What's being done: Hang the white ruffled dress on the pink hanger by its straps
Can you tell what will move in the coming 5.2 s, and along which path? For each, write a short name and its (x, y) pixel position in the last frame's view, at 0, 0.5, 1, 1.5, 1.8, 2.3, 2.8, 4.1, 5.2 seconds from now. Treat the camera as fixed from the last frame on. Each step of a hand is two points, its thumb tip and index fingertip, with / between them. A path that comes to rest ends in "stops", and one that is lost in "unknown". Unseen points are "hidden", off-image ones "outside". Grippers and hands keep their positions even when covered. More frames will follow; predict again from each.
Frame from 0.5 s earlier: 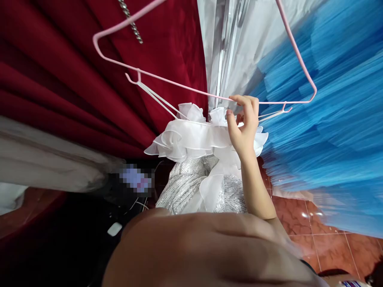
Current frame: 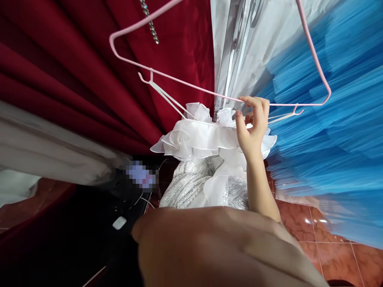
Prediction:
pink plastic hanger: (224, 96) (227, 97) (230, 98) (236, 100) (234, 100) (233, 101) (228, 103) (224, 106) (224, 102)
white ruffled dress with silver sequins: (212, 163) (215, 175) (215, 176) (218, 177) (211, 173) (217, 174) (223, 180) (225, 176) (223, 177)
right hand: (240, 112)/(240, 100) (239, 113)/(240, 100) (249, 95)/(249, 103) (249, 97)/(251, 102) (253, 95)/(253, 103) (250, 98)/(251, 106) (245, 104)/(242, 108) (298, 115)/(306, 108) (251, 107)/(248, 108)

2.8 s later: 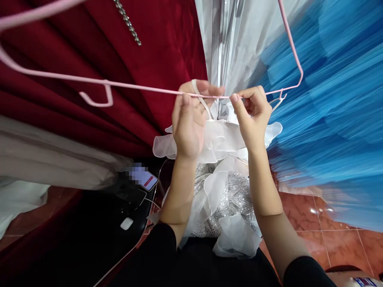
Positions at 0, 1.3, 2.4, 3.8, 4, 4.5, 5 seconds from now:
pink plastic hanger: (218, 97) (216, 101) (216, 97) (224, 97) (233, 95) (240, 97) (228, 101)
left hand: (192, 93)/(205, 90) (180, 80)/(193, 96) (128, 107)/(119, 92) (210, 85)/(210, 88) (231, 97)/(222, 97) (241, 100)/(245, 101) (227, 102)/(234, 102)
right hand: (236, 97)/(235, 102) (294, 105)/(302, 97) (243, 100)/(241, 101) (239, 103)/(237, 103) unknown

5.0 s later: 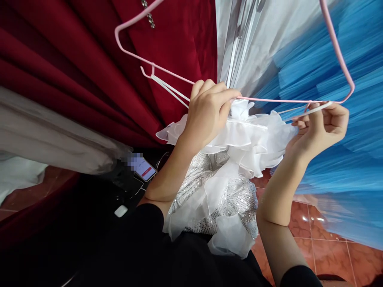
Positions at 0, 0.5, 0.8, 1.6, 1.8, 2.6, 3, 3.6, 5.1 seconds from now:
pink plastic hanger: (239, 98) (244, 94) (237, 89) (234, 90) (232, 93) (233, 94) (230, 89) (225, 89) (224, 88)
white ruffled dress with silver sequins: (221, 171) (222, 174) (225, 171) (221, 171) (219, 167) (231, 176) (234, 170) (233, 169) (219, 167)
left hand: (239, 99)/(245, 100) (245, 101)/(253, 95) (230, 96)/(232, 85) (155, 87)/(157, 87) (119, 63)/(123, 64) (203, 80)/(213, 85) (203, 77)/(210, 87) (197, 77)/(205, 83) (131, 77)/(126, 64)

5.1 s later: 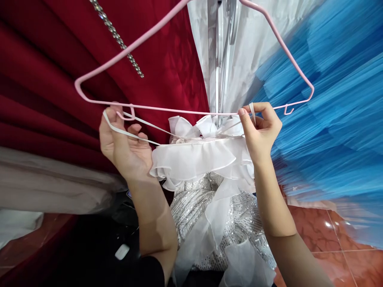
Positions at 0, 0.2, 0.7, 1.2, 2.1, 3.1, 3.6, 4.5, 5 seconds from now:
pink plastic hanger: (209, 113) (211, 116) (214, 115) (226, 116) (225, 116) (222, 112) (220, 114) (223, 116) (215, 118)
white ruffled dress with silver sequins: (215, 195) (217, 195) (221, 203) (221, 196) (223, 200) (222, 196) (221, 198) (221, 193) (220, 200)
left hand: (116, 119)/(110, 109) (121, 113)/(120, 111) (193, 117)/(201, 105) (229, 120)/(232, 119) (227, 119)/(227, 120) (162, 122)/(150, 119) (162, 130)/(159, 128) (149, 114)/(159, 101) (186, 120)/(202, 118)
right hand: (241, 111)/(244, 113) (242, 113)/(245, 115) (240, 114)/(243, 116) (274, 132)/(274, 121) (248, 127)/(245, 116) (238, 118)/(237, 114) (238, 116)/(238, 113) (242, 113)/(242, 117) (236, 118)/(234, 118)

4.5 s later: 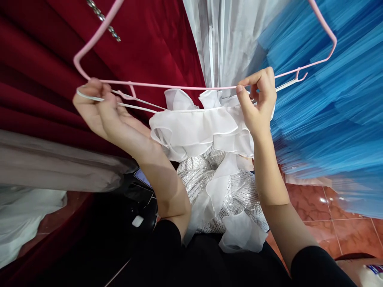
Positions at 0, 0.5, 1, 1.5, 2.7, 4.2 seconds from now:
pink plastic hanger: (218, 88) (209, 89) (199, 93) (196, 93) (205, 88) (225, 90)
white ruffled dress with silver sequins: (218, 167) (217, 173) (214, 173) (216, 171) (213, 173) (218, 172)
left hand: (136, 85)/(146, 72) (176, 91)/(193, 88) (167, 82)/(186, 96) (166, 85)/(182, 95) (96, 103)/(90, 87) (227, 94)/(232, 95)
right hand: (239, 83)/(239, 90) (231, 89)/(231, 90) (277, 98)/(277, 101) (313, 84)/(312, 68) (240, 82)/(241, 93) (333, 91)/(319, 86)

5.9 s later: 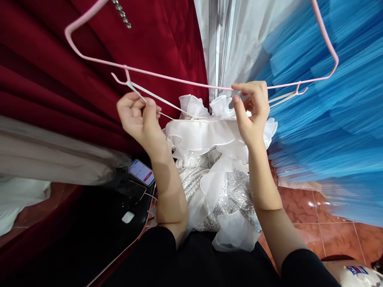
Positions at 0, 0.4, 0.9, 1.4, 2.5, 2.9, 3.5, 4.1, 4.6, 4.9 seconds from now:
pink plastic hanger: (215, 87) (211, 87) (213, 89) (215, 98) (209, 92) (209, 90) (207, 82) (211, 85) (219, 87) (226, 85)
left hand: (157, 98)/(153, 97) (85, 81)/(111, 95) (119, 99)/(122, 92) (170, 83)/(196, 95) (157, 67)/(190, 98) (162, 60)/(188, 93) (89, 84)/(82, 74) (104, 80)/(103, 81) (224, 92)/(238, 89) (223, 91)/(241, 88)
right hand: (236, 97)/(233, 88) (232, 93)/(232, 88) (233, 93)/(234, 91) (236, 105)/(232, 93) (305, 104)/(311, 95) (240, 97)/(243, 85) (243, 86)/(242, 89) (246, 89)/(244, 91) (244, 96)/(243, 88) (291, 111)/(313, 91)

